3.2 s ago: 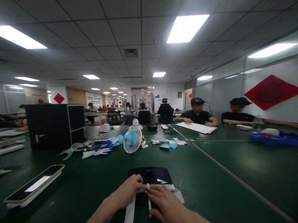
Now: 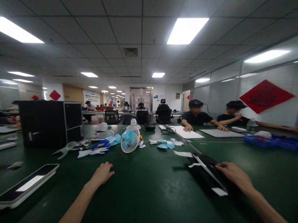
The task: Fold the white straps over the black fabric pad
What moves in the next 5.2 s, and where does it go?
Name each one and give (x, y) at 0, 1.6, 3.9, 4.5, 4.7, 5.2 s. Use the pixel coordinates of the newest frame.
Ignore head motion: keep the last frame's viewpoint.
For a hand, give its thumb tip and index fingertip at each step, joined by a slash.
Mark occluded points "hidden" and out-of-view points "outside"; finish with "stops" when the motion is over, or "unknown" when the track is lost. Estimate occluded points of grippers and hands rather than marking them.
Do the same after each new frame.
black rectangular pad: (209, 173) (221, 179) (198, 170) (152, 189) (152, 190) (148, 189)
white joined straps: (203, 165) (210, 171) hidden (186, 155) stops
left hand: (113, 173)/(114, 167) (114, 173)/(113, 168) (113, 173)/(114, 168) (127, 169)/(127, 164) (135, 178)/(133, 166) (133, 188)/(132, 169)
right hand: (216, 164)/(217, 168) (231, 187)/(231, 185) (198, 161)/(197, 159) (152, 177)/(149, 169) (158, 183)/(155, 166) (165, 190)/(159, 171)

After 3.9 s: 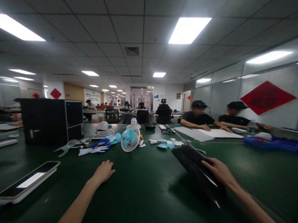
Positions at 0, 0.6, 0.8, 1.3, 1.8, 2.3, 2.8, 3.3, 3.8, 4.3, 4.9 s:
black rectangular pad: (198, 170) (152, 188) (152, 189) (148, 188) (145, 187) stops
white joined straps: hidden (186, 155) (186, 155) (186, 155) (186, 155) (186, 155) (187, 152) (186, 142) (169, 140) (142, 159) (144, 186)
left hand: (114, 171)/(114, 166) (127, 168)/(127, 163) (135, 176)/(134, 165) (133, 186)/(133, 168) (130, 185)/(130, 168) (129, 186)/(130, 169) (129, 185)/(130, 169) (129, 186)/(130, 169) (127, 162)/(127, 155) (126, 155)/(129, 158) (128, 187)/(125, 188)
right hand: (198, 161)/(197, 159) (152, 176)/(149, 168) (158, 182)/(155, 165) (165, 189)/(159, 170) (161, 187)/(158, 169) (161, 185)/(158, 168) (182, 160)/(184, 158) (196, 156)/(195, 157) (181, 147)/(178, 147) (161, 161)/(158, 164) (164, 184)/(164, 185)

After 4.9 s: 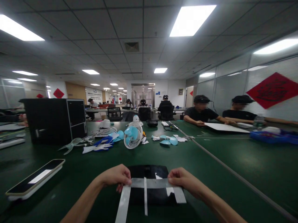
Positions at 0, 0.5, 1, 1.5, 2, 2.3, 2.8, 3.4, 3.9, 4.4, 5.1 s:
white joined straps: (148, 183) (150, 188) (150, 188) (149, 188) (149, 188) (148, 187) (148, 188) (150, 187) (149, 188) (150, 189) (212, 163)
left hand: (132, 184)/(129, 184) (135, 188)/(131, 189) (133, 189)/(133, 186) (137, 189)/(150, 190) (137, 189)/(149, 191) (136, 189)/(149, 190) (136, 189)/(150, 190) (137, 189)/(148, 192) (132, 191)/(139, 194) (132, 190)/(135, 194) (120, 157)/(121, 158)
right hand: (168, 180)/(169, 182) (170, 185)/(169, 186) (170, 186)/(168, 186) (167, 188)/(164, 185) (152, 221)/(148, 219) (152, 211)/(149, 216) (150, 220)/(147, 218) (150, 213)/(142, 196) (168, 201)/(160, 195) (172, 196)/(166, 195) (151, 174)/(148, 167)

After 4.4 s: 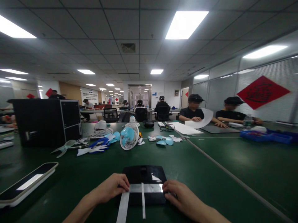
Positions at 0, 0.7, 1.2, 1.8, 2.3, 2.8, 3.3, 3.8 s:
black rectangular pad: (145, 185) (145, 187) (146, 185) (200, 169) (209, 168) (213, 171) stops
white joined straps: (145, 188) (202, 161) stops
left hand: (127, 191)/(131, 194) (116, 158)/(117, 159) (110, 164)/(111, 163) (111, 166)/(111, 164) stops
right hand: (166, 195)/(161, 194) (147, 174)/(144, 167) (146, 170)/(145, 168) (202, 158)/(203, 161) (218, 160)/(220, 163) (218, 161)/(223, 168) (219, 176)/(224, 180) (221, 171)/(220, 173)

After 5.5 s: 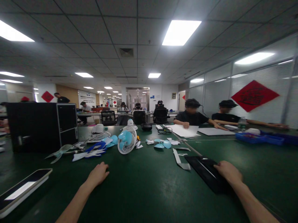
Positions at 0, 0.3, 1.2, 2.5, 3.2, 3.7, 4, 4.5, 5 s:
black rectangular pad: (208, 173) (206, 159) (150, 186) (141, 185) stops
white joined straps: (178, 160) (178, 160) (178, 160) (178, 160) (178, 160) (177, 157) (177, 157) (181, 141) (173, 139)
left hand: (108, 173)/(109, 169) (108, 173)/(108, 170) (128, 170)/(127, 163) (133, 182)/(131, 167) (135, 182)/(133, 167) (135, 181)/(133, 167) (135, 182)/(132, 167) (135, 181)/(132, 167) (133, 172)/(131, 162)
right hand: (215, 164)/(219, 169) (213, 154)/(214, 156) (150, 174)/(149, 172) (159, 184)/(156, 169) (160, 183)/(156, 168) (176, 164)/(179, 160) (179, 163)/(180, 162) (190, 158)/(188, 159) (180, 147)/(178, 149)

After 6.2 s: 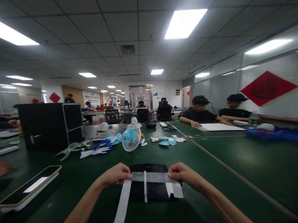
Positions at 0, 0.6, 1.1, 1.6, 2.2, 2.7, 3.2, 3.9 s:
white joined straps: (148, 177) (148, 185) stops
left hand: (134, 177)/(130, 180) (133, 184)/(130, 188) (133, 185)/(129, 186) (135, 185)/(147, 187) (135, 185)/(146, 188) stops
right hand: (168, 175)/(169, 179) (168, 183)/(167, 183) (168, 183)/(166, 183) (168, 184)/(166, 182) (150, 220)/(143, 213) (150, 206)/(146, 210) (148, 211)/(148, 216) (146, 210)/(141, 197)

